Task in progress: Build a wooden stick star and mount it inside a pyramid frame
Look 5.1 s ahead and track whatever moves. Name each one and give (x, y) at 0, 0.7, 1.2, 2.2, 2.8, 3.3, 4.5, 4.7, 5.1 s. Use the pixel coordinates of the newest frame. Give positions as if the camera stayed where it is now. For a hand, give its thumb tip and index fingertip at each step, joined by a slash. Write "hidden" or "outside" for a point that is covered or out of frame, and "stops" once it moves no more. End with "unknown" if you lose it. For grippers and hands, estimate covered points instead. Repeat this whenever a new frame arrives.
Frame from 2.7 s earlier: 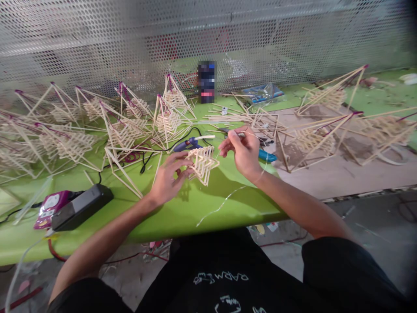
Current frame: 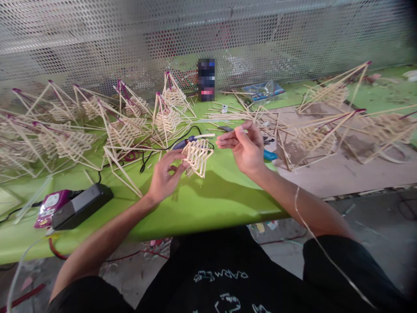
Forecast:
layered wooden stick star: (197, 156) (200, 159) (207, 166) (192, 167) (187, 158) (177, 144) (179, 144) (181, 145) (184, 149)
thin white glue strand: (309, 230) (304, 236) hidden hidden hidden (283, 51) hidden hidden hidden
left hand: (187, 164)/(188, 158) (188, 166)/(189, 161) (193, 173)/(195, 170) (176, 169)/(182, 167) (175, 162)/(177, 157) (167, 151)/(168, 145) (168, 151)/(169, 146) (170, 153)/(172, 148) (173, 155)/(176, 150)
right hand: (238, 127)/(237, 132) (235, 128)/(235, 131) (246, 117)/(240, 123) (274, 97)/(269, 103) (244, 126)/(241, 131) (285, 108)/(274, 115) (211, 166)/(210, 163) (207, 176)/(206, 160) (217, 156)/(209, 155)

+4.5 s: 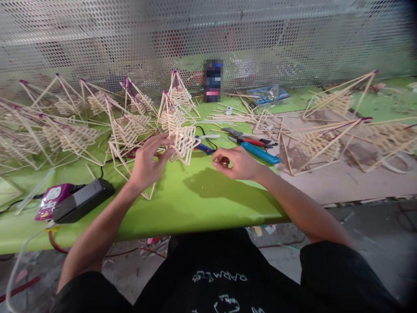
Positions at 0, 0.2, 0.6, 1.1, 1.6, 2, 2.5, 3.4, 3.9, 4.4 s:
layered wooden stick star: (184, 143) (186, 144) (189, 149) (190, 150) stops
left hand: (173, 150)/(174, 144) (174, 151)/(176, 146) (178, 154)/(180, 149) (179, 155)/(181, 150) (179, 156)/(182, 150) stops
right hand: (214, 167)/(214, 163) (210, 176)/(210, 160) (222, 157)/(214, 155) (212, 162)/(208, 159) (215, 158)/(204, 155) (214, 157)/(207, 156) (213, 159)/(207, 159) (217, 163)/(209, 159) (229, 160)/(224, 159) (223, 149)/(215, 146)

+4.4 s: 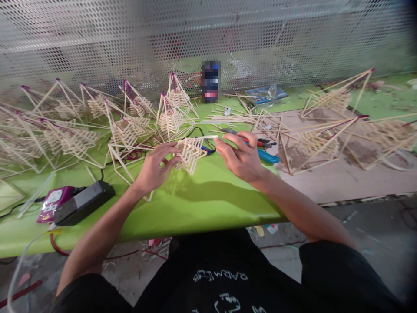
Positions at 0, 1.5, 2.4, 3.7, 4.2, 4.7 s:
right hand: (221, 150)/(212, 147) (221, 164)/(222, 169) (221, 165)/(222, 172) (219, 166)/(220, 172) (217, 166)/(220, 171) (213, 169)/(217, 171)

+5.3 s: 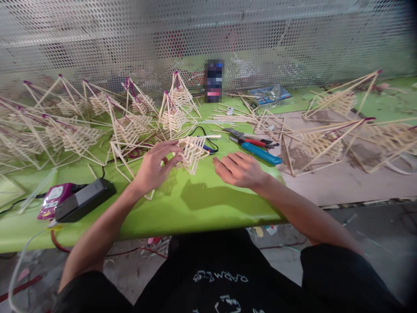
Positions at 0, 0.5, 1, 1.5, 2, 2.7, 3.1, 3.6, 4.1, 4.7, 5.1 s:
layered wooden stick star: (193, 153) (191, 152) (192, 154) (192, 153) (194, 153) (194, 155) (196, 157) (198, 166) (196, 165) (194, 159) (193, 158)
left hand: (181, 158)/(183, 152) (179, 155)/(182, 151) (182, 158)/(182, 153) (181, 157)/(182, 153) (180, 159)/(183, 153) (183, 161)/(185, 155) (184, 161)/(185, 156) (190, 165)/(191, 166) (193, 168)/(196, 166) (193, 168)/(195, 162) (191, 167)/(194, 162)
right hand: (217, 164)/(216, 162) (214, 161)/(211, 162) (219, 164)/(215, 165) (218, 165)/(209, 162) (208, 165)/(206, 165) (214, 166)/(212, 166) (215, 168)/(213, 166) (213, 174)/(212, 171) (211, 180)/(210, 175) (212, 172)/(210, 172) (212, 172)/(211, 172)

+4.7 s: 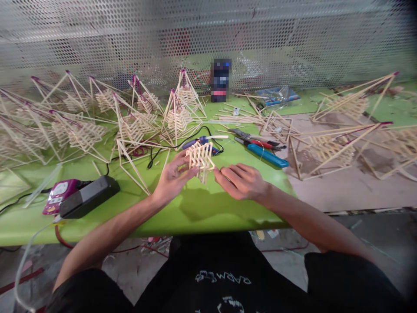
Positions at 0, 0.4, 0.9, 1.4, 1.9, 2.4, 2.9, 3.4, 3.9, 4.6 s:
right hand: (218, 173)/(216, 173) (217, 173)/(217, 173) (212, 173)/(210, 172) (219, 173)/(214, 170) (218, 173)/(214, 172) (211, 176)/(214, 175) (210, 174)/(211, 173) (212, 171)/(212, 171) (222, 169)/(218, 170) (221, 159)/(217, 159)

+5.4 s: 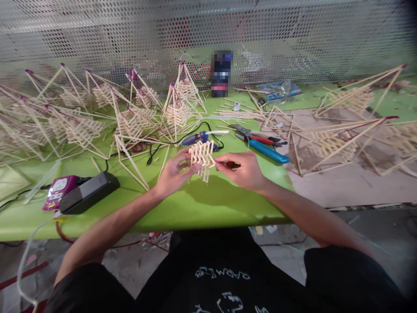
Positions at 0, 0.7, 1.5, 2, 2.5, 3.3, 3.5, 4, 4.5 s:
layered wooden stick star: (203, 158) (203, 160) (201, 157) (203, 160) (203, 162) (205, 172) (205, 179) (201, 180) (202, 179)
left hand: (201, 166)/(203, 161) (202, 168)/(201, 165) (200, 166)/(200, 162) (201, 167)/(200, 165) (197, 161)/(202, 164) (200, 173)/(202, 175) (201, 177)/(204, 178) (195, 171)/(201, 172) (206, 186)/(209, 168)
right hand: (216, 164)/(212, 164) (213, 167)/(215, 166) (216, 164)/(211, 165) (216, 165)/(218, 168) (214, 167)/(216, 167) (216, 175)/(206, 171) (210, 176)/(202, 172) (204, 179)/(204, 175) (210, 169)/(210, 169)

